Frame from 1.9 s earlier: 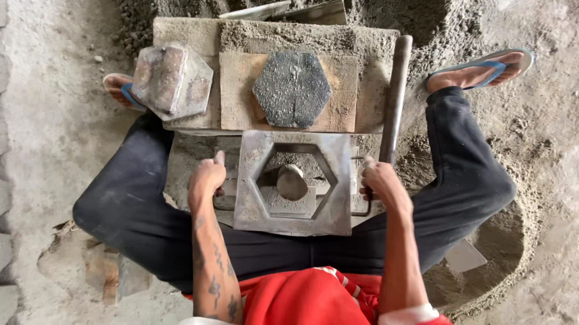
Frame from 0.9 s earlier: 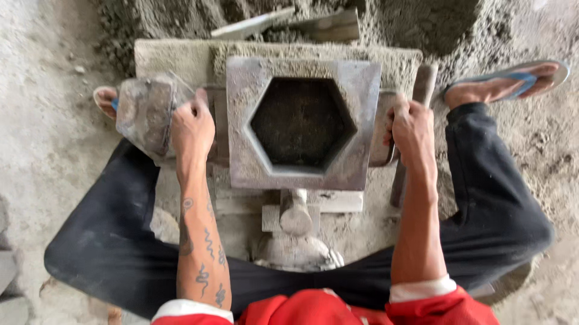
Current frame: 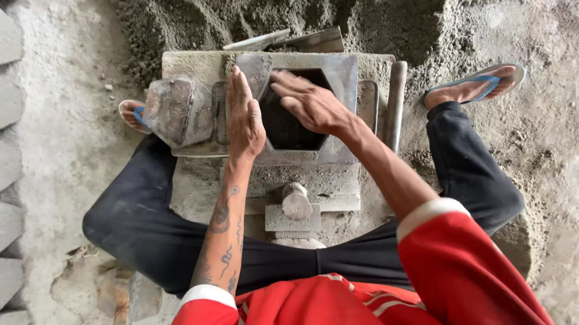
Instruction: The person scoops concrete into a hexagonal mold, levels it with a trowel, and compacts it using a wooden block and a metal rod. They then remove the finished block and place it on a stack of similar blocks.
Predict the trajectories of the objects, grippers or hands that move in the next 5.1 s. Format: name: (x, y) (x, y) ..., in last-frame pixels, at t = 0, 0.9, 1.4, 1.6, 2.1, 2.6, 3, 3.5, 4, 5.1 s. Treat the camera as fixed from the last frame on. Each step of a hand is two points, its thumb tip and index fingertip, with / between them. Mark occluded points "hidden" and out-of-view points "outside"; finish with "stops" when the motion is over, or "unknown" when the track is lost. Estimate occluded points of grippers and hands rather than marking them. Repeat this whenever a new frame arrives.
flat wooden scraper board: (257, 41) (257, 41) (257, 41) (257, 41) (257, 41) (273, 13) outside (293, 4) hidden (290, 36)
flat metal scraper plate: (312, 42) (312, 42) (312, 42) (312, 42) (312, 42) (322, 28) outside (353, 40) hidden (332, 41)
left hand: (254, 107)/(241, 79) (254, 118)/(226, 95) (265, 86)/(244, 55) (282, 96)/(287, 88) (240, 12)/(247, 16) (263, 15)/(261, 19) outside (284, 28)/(281, 32) (277, 27)/(279, 39) (272, 68)/(269, 44)
right hand: (294, 101)/(280, 83) (324, 87)/(358, 62) (365, 118)/(365, 92) (369, 105)/(360, 79) (338, 33)/(328, 23) (358, 16)/(355, 11) outside (356, 59)/(356, 57) (337, 68)/(341, 69) (328, 86)/(336, 63)

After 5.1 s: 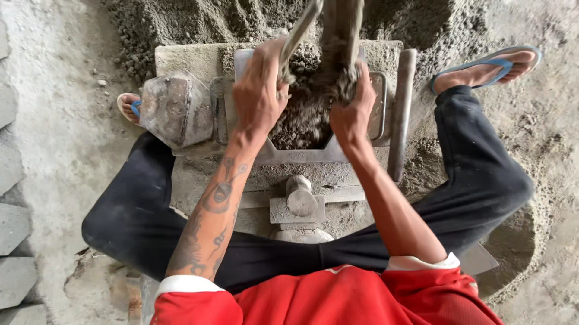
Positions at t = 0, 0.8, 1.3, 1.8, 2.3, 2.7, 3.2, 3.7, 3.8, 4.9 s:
flat wooden scraper board: (297, 38) (244, 93) (412, 26) (415, 28) (407, 24) outside (260, 41) (235, 91) (232, 102) (259, 42)
flat metal scraper plate: (342, 41) (294, 90) (463, 89) (389, 113) (403, 90) (440, 59) (355, 43) (296, 63) (295, 83) (328, 63)
left hand: (277, 72)/(275, 49) (251, 133)/(242, 117) (386, 46)/(400, 27) (394, 29)/(397, 27) (386, 26)/(388, 27) outside (260, 76)/(257, 71) (252, 134)/(241, 116) (248, 132)/(234, 117) (246, 74)/(249, 67)
right hand: (339, 90)/(348, 66) (340, 97)/(323, 93) (463, 110)/(466, 96) (399, 123)/(399, 114) (414, 81)/(409, 78) (453, 53)/(447, 43) (380, 86)/(371, 84) (337, 89)/(315, 80) (335, 98)/(312, 92) (368, 79)/(359, 90)

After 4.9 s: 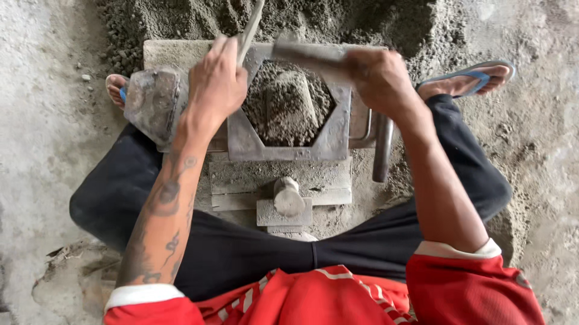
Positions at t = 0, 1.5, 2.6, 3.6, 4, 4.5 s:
flat wooden scraper board: (249, 34) outside (231, 82) (230, 66) (227, 64) (226, 69)
flat metal scraper plate: (317, 59) (318, 3) (322, 53) outside (288, 27) (264, 33)
left hand: (236, 66)/(239, 59) outside (244, 100)/(234, 91) (232, 96)/(228, 85) stops
right hand: (354, 74)/(346, 85) (329, 0)/(319, 7) (341, 95)/(337, 80) (382, 5)/(366, 4) (305, 31)/(306, 35) (293, 33)/(280, 36)

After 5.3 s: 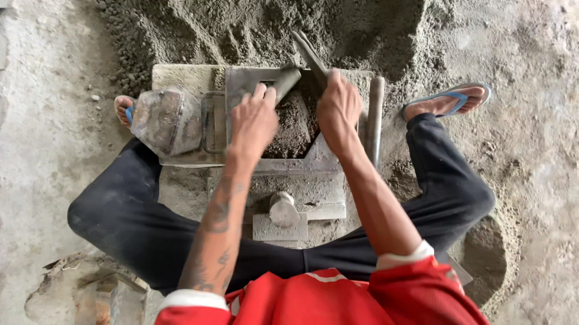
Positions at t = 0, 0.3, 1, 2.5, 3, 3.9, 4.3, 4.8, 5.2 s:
flat wooden scraper board: (282, 86) (230, 109) (272, 65) (272, 59) (249, 61) stops
flat metal scraper plate: (312, 60) (282, 97) (323, 112) (294, 66) (315, 56) stops
hexagonal press plate with wooden handle: (109, 302) (109, 302) (109, 302) (109, 302) (109, 302) (109, 302) (109, 302) (109, 302) (134, 247)
left hand: (265, 108)/(266, 102) (237, 136)/(233, 129) (254, 83)/(259, 86) (261, 63)/(262, 61) (256, 47)/(261, 46) (265, 119)/(274, 110) (173, 189)/(179, 176) (110, 297)/(83, 290) (124, 272)/(106, 272)
right hand: (335, 101)/(326, 89) (311, 109)/(296, 102) (350, 131)/(352, 138) (306, 63)/(312, 65) (328, 47)/(325, 33) (318, 111)/(315, 110) (209, 155)/(201, 146) (120, 260)/(107, 253) (136, 247)/(109, 248)

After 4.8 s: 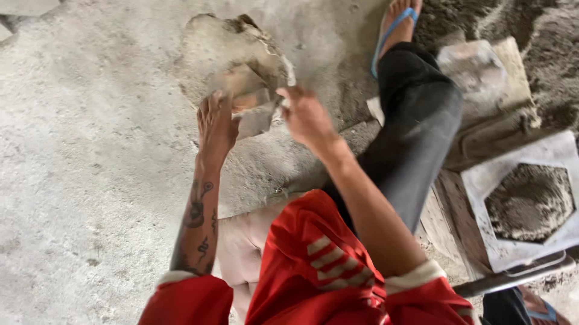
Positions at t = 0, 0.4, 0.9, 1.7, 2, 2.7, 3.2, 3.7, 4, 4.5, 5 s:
hexagonal press plate with wooden handle: (244, 101) (252, 97) (412, 92) (547, 162) (531, 162) (511, 173) (514, 167) (497, 162) stops
thick metal rod: (511, 277) (511, 277) (511, 277) (511, 277) (511, 277) (569, 256) outside outside outside outside (564, 218)
left hand: (239, 123)/(233, 98) (251, 115)/(246, 102) (380, 111)/(372, 88) (520, 183)/(536, 163) (517, 170)/(517, 161) (497, 182)/(517, 169) (499, 192)/(521, 167) (466, 164)/(504, 121) (464, 164)/(517, 128) (479, 168)/(513, 128) (467, 163)/(515, 129)
right hand: (279, 110)/(275, 94) (279, 110)/(270, 90) (424, 129)/(428, 85) outside/(540, 181) (557, 181)/(524, 186) (488, 255)/(484, 254) (535, 255)/(518, 264) outside/(552, 213) outside/(576, 215) (544, 206)/(497, 214) (521, 213)/(480, 225)

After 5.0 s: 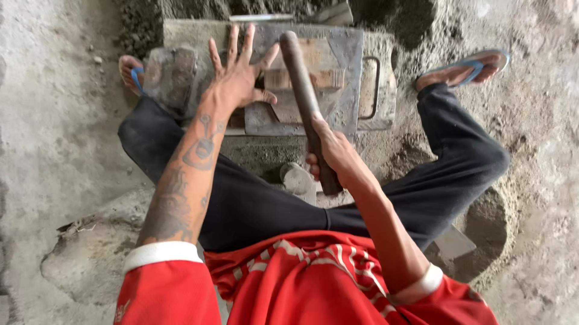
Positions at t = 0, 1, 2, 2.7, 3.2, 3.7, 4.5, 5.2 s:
hexagonal press plate with wooden handle: (300, 79) (300, 79) (300, 79) (308, 75) (310, 73) (312, 77) (99, 144) (98, 292)
thick metal rod: (309, 112) (327, 91) (315, 109) (369, 103) (364, 100) (366, 108) stops
left hand: (280, 101)/(278, 44) (283, 102)/(281, 43) (286, 104)/(280, 45) (322, 106)/(311, 42) (328, 96)/(310, 40) (313, 98)/(302, 58) (109, 167)/(67, 154) (117, 292)/(98, 299)
right hand: (316, 116)/(308, 150) (331, 105)/(322, 136) (320, 129)/(314, 160) (382, 116)/(363, 145) (371, 112)/(361, 133) (333, 93)/(335, 69) (153, 154)/(120, 117) (116, 300)/(89, 286)

